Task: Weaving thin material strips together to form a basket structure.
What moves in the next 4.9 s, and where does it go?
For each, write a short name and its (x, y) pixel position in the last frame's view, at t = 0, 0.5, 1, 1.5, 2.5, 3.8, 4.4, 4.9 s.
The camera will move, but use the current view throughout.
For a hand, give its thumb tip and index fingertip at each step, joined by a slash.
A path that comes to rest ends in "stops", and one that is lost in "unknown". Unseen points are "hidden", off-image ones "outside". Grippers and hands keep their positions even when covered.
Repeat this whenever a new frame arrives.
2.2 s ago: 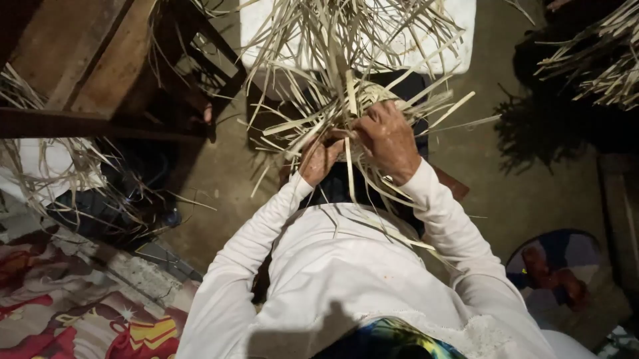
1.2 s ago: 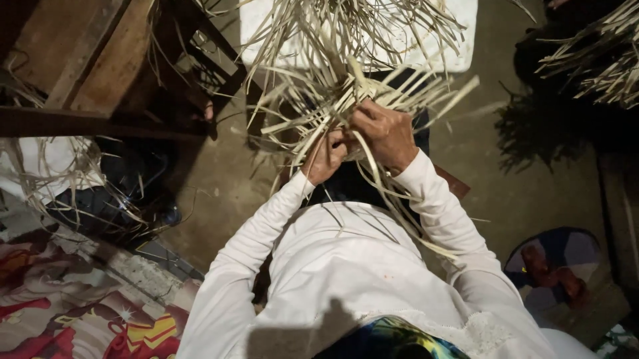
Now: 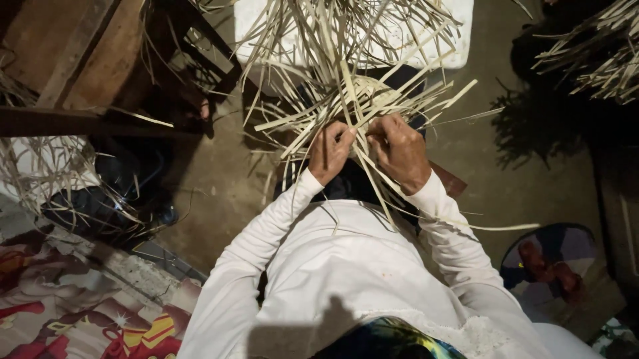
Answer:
left hand: (353, 130)/(349, 137) (356, 132)/(353, 140) (346, 139)/(348, 135) (358, 134)/(348, 133) (365, 119)/(361, 125) (368, 133)/(360, 131) (372, 138)/(364, 143) (361, 148)/(360, 138)
right hand: (369, 137)/(372, 133) (360, 144)/(361, 139) (372, 130)/(373, 126) (363, 126)/(366, 117) (370, 135)/(370, 137) (383, 130)/(381, 132) (381, 129)/(392, 133) (381, 132)/(388, 123)

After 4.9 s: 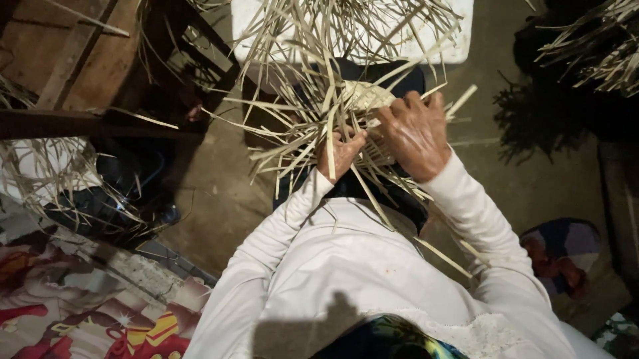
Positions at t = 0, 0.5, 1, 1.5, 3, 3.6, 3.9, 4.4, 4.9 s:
left hand: (361, 146)/(360, 135) (369, 128)/(357, 136) (350, 135)/(352, 137) (364, 126)/(353, 121) (341, 139)/(339, 139) (340, 151)/(342, 143) (339, 145)/(343, 135) (334, 134)/(338, 127) (335, 141)/(342, 133)
right hand: (381, 129)/(387, 120) (391, 164)/(388, 161) (365, 132)/(362, 121) (367, 142)/(376, 132) (357, 137)/(358, 122) (341, 151)/(345, 147) (337, 136)/(349, 137) (343, 146)/(345, 141) (346, 128)/(349, 132)

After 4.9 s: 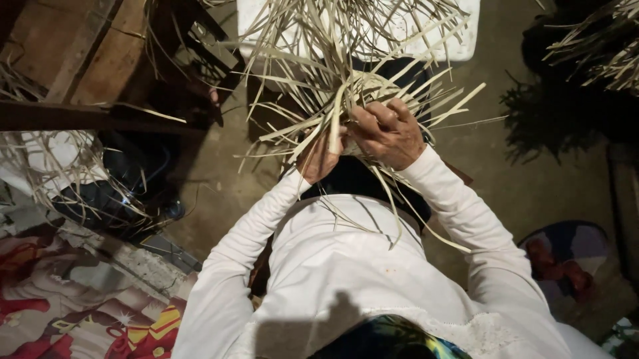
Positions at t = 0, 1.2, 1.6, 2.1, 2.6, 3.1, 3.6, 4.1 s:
left hand: (339, 136)/(346, 128) (346, 132)/(344, 126) (352, 136)/(350, 124) (347, 133)/(351, 128) (359, 127)/(355, 125) (354, 125)/(352, 130) (356, 127)/(354, 135) (359, 133)/(356, 128)
right hand: (349, 121)/(352, 125) (360, 127)/(356, 127) (346, 125)/(356, 126) (348, 125)/(361, 128) (352, 148)/(359, 152) (370, 127)/(365, 121) (371, 130)/(367, 120) (353, 123)/(366, 125)

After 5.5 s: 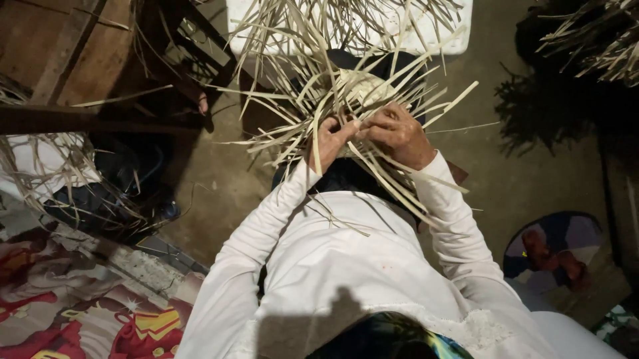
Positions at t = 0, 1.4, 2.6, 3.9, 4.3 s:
left hand: (362, 124)/(349, 125) (359, 124)/(350, 121) (362, 124)/(345, 129) (357, 109)/(360, 109) (355, 114)/(336, 127)
right hand: (359, 135)/(364, 136) (371, 115)/(378, 115) (375, 133)/(378, 131) (489, 117)/(450, 83) (365, 133)/(363, 106)

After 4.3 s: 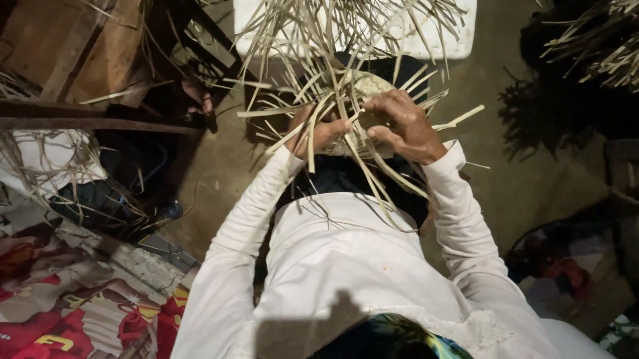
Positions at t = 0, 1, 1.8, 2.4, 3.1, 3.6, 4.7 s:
left hand: (358, 114)/(339, 126) (338, 130)/(345, 123) (340, 133)/(344, 125) (346, 138)/(349, 130) (342, 132)/(339, 126) (345, 133)/(350, 127) (354, 125)/(356, 127)
right hand: (368, 132)/(366, 106) (345, 131)/(356, 131) (347, 114)/(351, 123) (380, 108)/(389, 111) (344, 123)/(348, 121) (349, 146)/(358, 149) (355, 135)/(366, 131)

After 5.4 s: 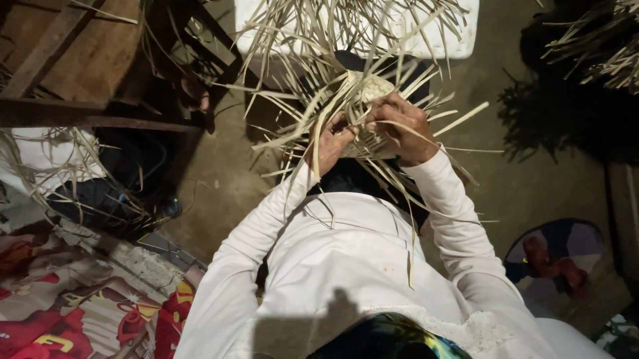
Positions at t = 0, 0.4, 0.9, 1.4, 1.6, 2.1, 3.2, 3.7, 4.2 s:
left hand: (357, 136)/(351, 122) (364, 128)/(366, 126) (362, 121)/(356, 127) (365, 127)/(360, 128) (367, 125)/(364, 125) (363, 123)/(359, 126) (354, 135)/(349, 128) (363, 127)/(357, 124) (356, 133)/(354, 128)
right hand: (369, 118)/(369, 121) (350, 129)/(348, 116) (364, 136)/(370, 137) (376, 126)/(378, 126) (374, 131)/(379, 131) (376, 140)/(385, 142) (377, 125)/(378, 113) (377, 122)/(378, 111) (368, 112)/(367, 114)

